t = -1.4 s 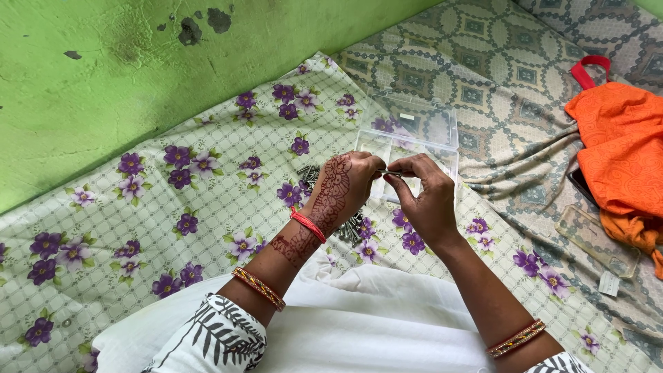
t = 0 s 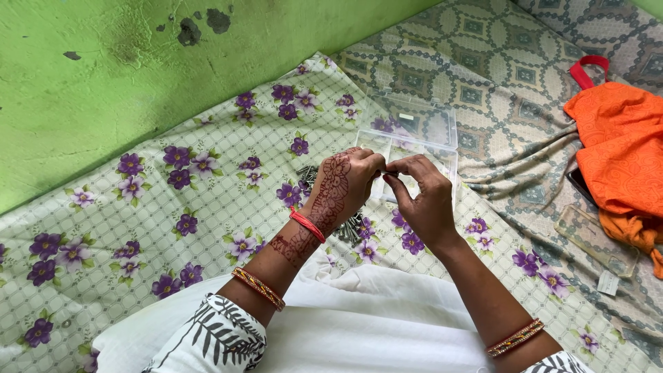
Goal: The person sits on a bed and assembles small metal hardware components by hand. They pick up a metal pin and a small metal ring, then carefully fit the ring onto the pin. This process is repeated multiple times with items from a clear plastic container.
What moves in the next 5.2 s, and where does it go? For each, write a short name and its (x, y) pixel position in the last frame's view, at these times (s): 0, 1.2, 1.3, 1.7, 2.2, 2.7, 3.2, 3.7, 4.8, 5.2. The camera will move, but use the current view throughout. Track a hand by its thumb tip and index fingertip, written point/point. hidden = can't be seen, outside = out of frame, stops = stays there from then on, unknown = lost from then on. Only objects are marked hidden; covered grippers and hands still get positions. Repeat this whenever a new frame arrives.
right hand: (387, 178)/(388, 169) (395, 169)/(389, 153) (394, 170)/(390, 155) (395, 170)/(393, 158) (394, 170)/(392, 161) stops

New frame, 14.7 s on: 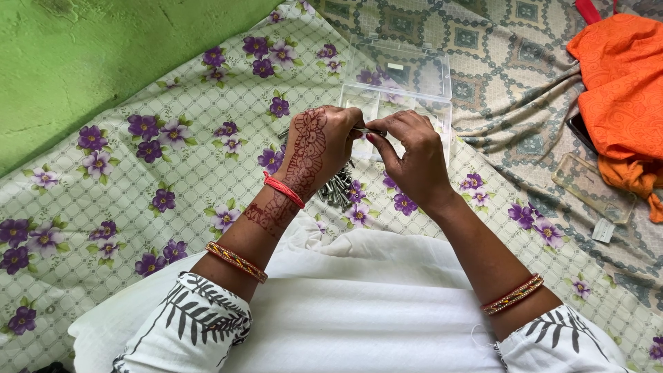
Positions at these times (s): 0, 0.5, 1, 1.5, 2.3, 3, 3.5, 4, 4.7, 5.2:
small metal pin: (371, 131) (368, 129) (373, 131) (372, 131) (372, 129) (367, 127) (368, 128) (367, 133) (400, 121) (419, 157)
left hand: (357, 125)/(354, 128) (358, 129)/(359, 130) (343, 131)/(355, 128) (356, 129)/(355, 132) (358, 126)/(360, 128) (361, 124)/(358, 127) (355, 126)/(357, 127) (358, 129)/(356, 132) (352, 130)/(349, 133) (333, 141)/(325, 144)
right hand: (369, 138)/(368, 127) (373, 136)/(372, 126) (372, 137)/(371, 126) (370, 138)/(370, 128) (372, 138)/(371, 126) (371, 137)/(371, 127) (371, 136)/(371, 127) (369, 141)/(371, 131) (410, 125)/(407, 119) (428, 161)/(427, 158)

